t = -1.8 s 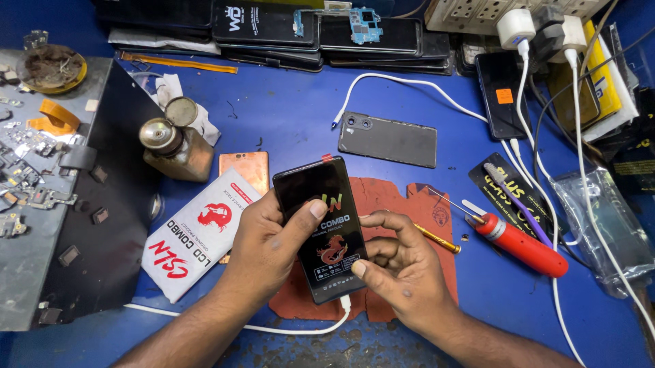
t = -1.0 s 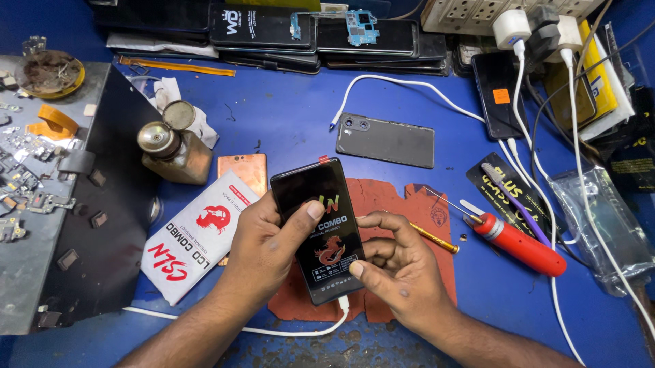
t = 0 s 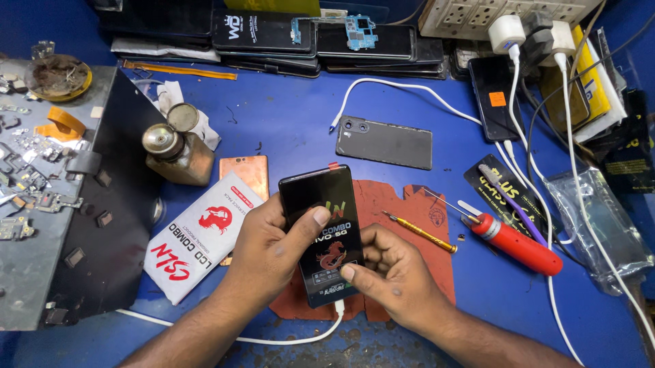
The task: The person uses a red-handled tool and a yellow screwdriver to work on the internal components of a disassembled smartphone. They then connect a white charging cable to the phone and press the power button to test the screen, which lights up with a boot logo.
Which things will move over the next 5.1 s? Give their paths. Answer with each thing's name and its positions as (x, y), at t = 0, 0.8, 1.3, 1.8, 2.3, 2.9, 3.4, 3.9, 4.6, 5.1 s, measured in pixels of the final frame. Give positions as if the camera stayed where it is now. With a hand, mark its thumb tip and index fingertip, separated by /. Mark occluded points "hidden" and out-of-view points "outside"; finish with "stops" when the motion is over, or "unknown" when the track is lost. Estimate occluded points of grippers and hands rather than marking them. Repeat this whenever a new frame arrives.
black smartphone with printed screen film: (322, 236) (324, 238) (324, 240) (324, 241) (336, 235) (317, 231) (340, 228) (350, 226) (337, 257) (346, 233)
white charging cable: (286, 342) (285, 345) (281, 351) (282, 352) (283, 352) (323, 304) (279, 349) (278, 350) (283, 361) (282, 360)
left hand: (320, 214)/(329, 207) (323, 216)/(331, 206) (324, 219)/(332, 208) (325, 218)/(333, 207) (326, 212)/(337, 209) (310, 250)/(318, 225) (336, 246)/(344, 227) (342, 246)/(351, 228) (262, 173)/(306, 199) (312, 215)/(378, 226)
right hand: (349, 270)/(344, 251) (347, 273)/(344, 254) (346, 275)/(341, 256) (346, 277)/(336, 252) (352, 269)/(345, 246) (341, 269)/(341, 245) (355, 261)/(347, 238) (361, 259)/(351, 234) (353, 282)/(340, 264) (362, 263)/(353, 240)

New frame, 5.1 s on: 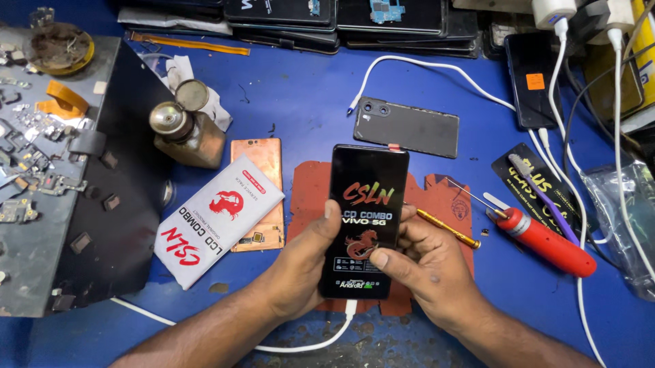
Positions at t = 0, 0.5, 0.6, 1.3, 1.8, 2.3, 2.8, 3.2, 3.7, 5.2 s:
black smartphone with printed screen film: (363, 222) (347, 219) (344, 215) (371, 246) (349, 208) (359, 213) (363, 219) (374, 230) (356, 221) (339, 207)
white charging cable: (294, 350) (306, 351) (298, 350) (316, 355) (270, 356) (272, 361) (274, 361) (273, 364) (292, 351) (293, 341)
left hand: (328, 202)/(398, 215) (305, 190)/(384, 206) (302, 187)/(381, 202) (334, 206)/(410, 252) (305, 187)/(370, 202) (315, 198)/(370, 216) (324, 194)/(380, 219) (331, 205)/(382, 237) (318, 194)/(386, 217) (299, 181)/(370, 194)
right hand: (378, 253)/(369, 229) (375, 267)/(402, 269) (381, 262)/(406, 247) (491, 170)/(481, 175) (361, 328)/(341, 271) (348, 337)/(330, 264) (373, 303)/(352, 228) (375, 317)/(347, 243) (426, 211)/(437, 166) (411, 228)/(403, 211)

